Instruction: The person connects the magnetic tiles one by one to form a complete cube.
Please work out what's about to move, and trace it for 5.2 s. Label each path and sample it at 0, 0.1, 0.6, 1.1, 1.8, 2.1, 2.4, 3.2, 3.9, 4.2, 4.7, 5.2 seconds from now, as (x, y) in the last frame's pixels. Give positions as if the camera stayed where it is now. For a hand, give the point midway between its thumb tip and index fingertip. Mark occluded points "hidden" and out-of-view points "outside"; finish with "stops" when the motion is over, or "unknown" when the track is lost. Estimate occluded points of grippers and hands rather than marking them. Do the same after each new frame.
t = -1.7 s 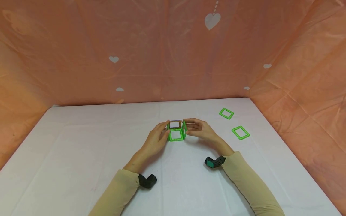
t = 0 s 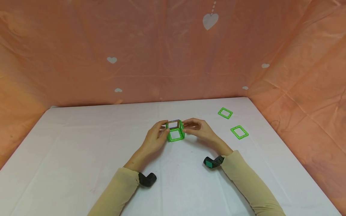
green square magnetic tile: (182, 129) (182, 129) (181, 128) (181, 127) (180, 126) (179, 125) (178, 125) (176, 123) stops

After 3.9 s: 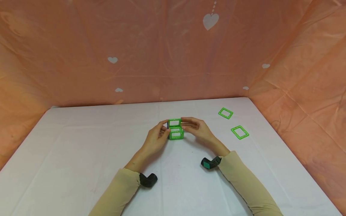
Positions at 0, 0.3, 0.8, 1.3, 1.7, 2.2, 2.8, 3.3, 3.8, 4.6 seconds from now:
right hand: (180, 124) (180, 124) (180, 124) (185, 122) (190, 119) (196, 116) (203, 112) (209, 109) (212, 109) (216, 109)

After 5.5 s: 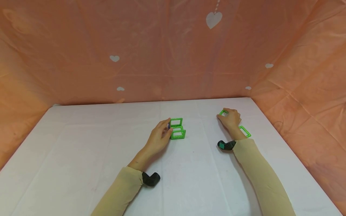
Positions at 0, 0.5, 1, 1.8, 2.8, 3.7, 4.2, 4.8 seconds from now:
green square magnetic tile: (225, 114) (222, 115) (217, 115) (208, 116) (197, 118) (192, 121) (189, 123) (187, 126)
right hand: (219, 112) (216, 112) (212, 110) (204, 110) (195, 114) (190, 118) (188, 119) (185, 122)

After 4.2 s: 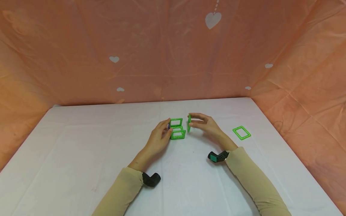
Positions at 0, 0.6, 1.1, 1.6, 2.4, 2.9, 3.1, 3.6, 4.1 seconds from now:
green square magnetic tile: (189, 124) (186, 126) stops
right hand: (188, 119) (185, 123) (183, 124) (182, 124) (183, 125) (190, 124) (193, 123) (203, 123) (212, 123)

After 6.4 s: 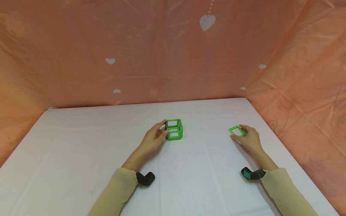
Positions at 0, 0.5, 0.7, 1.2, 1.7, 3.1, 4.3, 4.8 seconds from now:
green square magnetic tile: (237, 132) (237, 133) (236, 133) (229, 131) (218, 128) (196, 119) (179, 120) (176, 122)
right hand: (234, 130) (236, 133) (234, 133) (227, 131) (216, 129) (193, 120) (178, 121) (174, 122)

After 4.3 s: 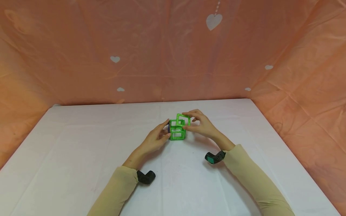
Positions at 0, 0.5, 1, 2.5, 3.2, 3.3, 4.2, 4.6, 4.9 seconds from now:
green square magnetic tile: (183, 120) (180, 122) (177, 124) stops
right hand: (181, 121) (178, 122) (176, 124) (178, 132) (179, 132) (179, 132) (181, 125) stops

